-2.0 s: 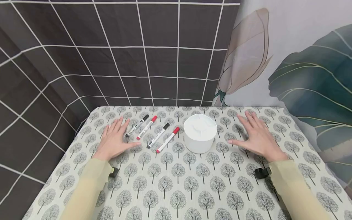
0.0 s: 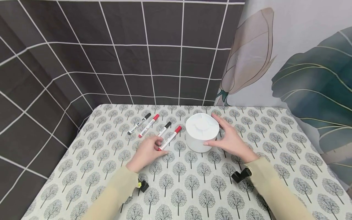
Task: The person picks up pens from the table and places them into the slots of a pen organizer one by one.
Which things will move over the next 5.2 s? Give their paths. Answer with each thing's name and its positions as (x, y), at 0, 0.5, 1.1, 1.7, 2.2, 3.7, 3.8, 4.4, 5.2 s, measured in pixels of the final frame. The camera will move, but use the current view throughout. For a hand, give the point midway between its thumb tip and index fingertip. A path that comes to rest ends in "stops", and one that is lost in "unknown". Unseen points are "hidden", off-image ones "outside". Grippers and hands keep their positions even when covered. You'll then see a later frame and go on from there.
red-capped white marker: (170, 139) (170, 138) (167, 127) (168, 113) (176, 104) (188, 122) stops
left hand: (167, 147) (165, 146) (159, 133) (158, 112) (167, 94) (152, 98) (147, 100) (142, 119) (146, 131)

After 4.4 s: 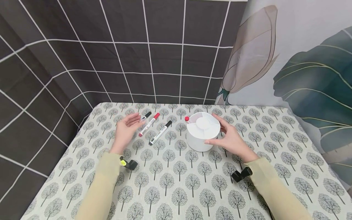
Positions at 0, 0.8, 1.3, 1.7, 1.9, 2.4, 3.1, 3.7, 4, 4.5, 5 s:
red-capped white marker: (150, 125) (150, 125) (150, 124) (149, 124) (148, 124) (149, 121) (150, 113) (159, 108) (168, 106) (182, 104) (192, 112)
left hand: (143, 118) (146, 130) (145, 130) (142, 129) (142, 128) (141, 123) (142, 112) (149, 103) (157, 99) (171, 95) (189, 102)

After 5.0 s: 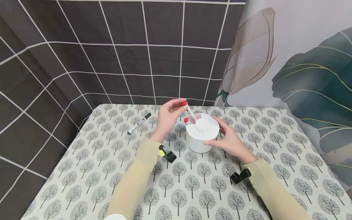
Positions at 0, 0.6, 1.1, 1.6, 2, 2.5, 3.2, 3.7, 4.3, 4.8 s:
red-capped white marker: (190, 113) (199, 113) stops
black-capped white marker: (160, 133) (160, 133) (160, 133) (160, 133) (160, 133) (161, 133) (159, 130) (157, 128) (157, 121) (162, 114)
left hand: (188, 103) (174, 108) (161, 117) (157, 129) (158, 137) (157, 141) (155, 136) (153, 132) (152, 123) (154, 113)

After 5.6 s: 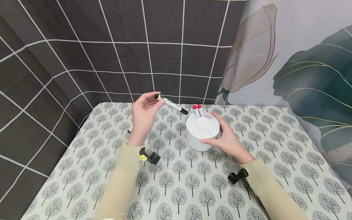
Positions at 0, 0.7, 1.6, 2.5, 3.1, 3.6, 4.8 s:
black-capped white marker: (172, 105) (188, 113) (189, 127) stops
black-capped white marker: (130, 131) (130, 131) (130, 131) (130, 131) (130, 131) (140, 121) (137, 115)
left hand: (163, 97) (185, 102) (164, 99) (140, 108) (136, 118) (136, 125) (131, 113)

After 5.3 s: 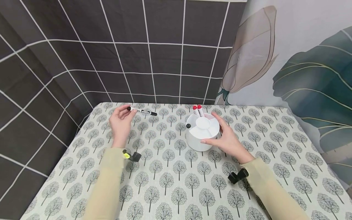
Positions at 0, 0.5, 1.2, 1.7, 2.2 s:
black-capped white marker: (142, 111) (153, 108) (175, 107) (187, 110) (190, 122)
left hand: (134, 107) (145, 103) (169, 97) (184, 100) (191, 105)

